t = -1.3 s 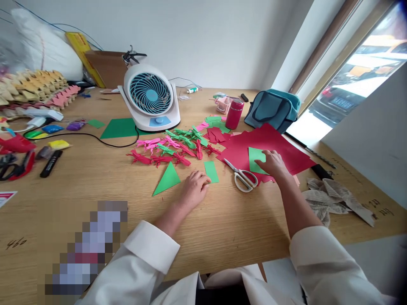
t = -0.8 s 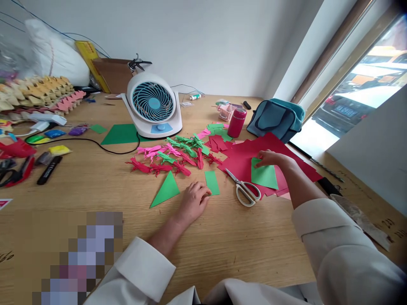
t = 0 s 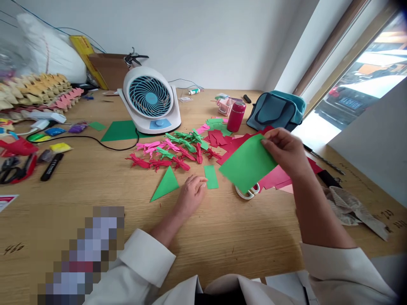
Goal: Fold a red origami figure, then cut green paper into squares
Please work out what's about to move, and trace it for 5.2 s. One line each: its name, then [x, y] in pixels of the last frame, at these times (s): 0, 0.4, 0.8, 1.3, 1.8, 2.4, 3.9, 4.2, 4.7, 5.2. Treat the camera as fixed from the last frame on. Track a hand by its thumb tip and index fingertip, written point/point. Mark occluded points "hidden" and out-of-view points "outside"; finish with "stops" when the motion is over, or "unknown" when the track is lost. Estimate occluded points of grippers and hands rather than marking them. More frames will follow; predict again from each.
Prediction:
green paper sheet: [248, 164] [221, 201] [195, 173] [195, 175] [196, 178] [202, 175] [209, 180] [211, 178] [212, 180] [213, 182]
small green paper strip: [211, 177] [211, 177] [213, 177] [215, 169] [223, 136] stops
right hand: [261, 143]/[263, 143] [223, 176]/[223, 176] [216, 189]/[210, 179] [222, 169]/[216, 169] [227, 139]/[222, 133] [225, 181]/[217, 165] [227, 190]/[219, 188] [225, 190]/[222, 187] [235, 179]/[235, 170] [235, 175]/[236, 175]

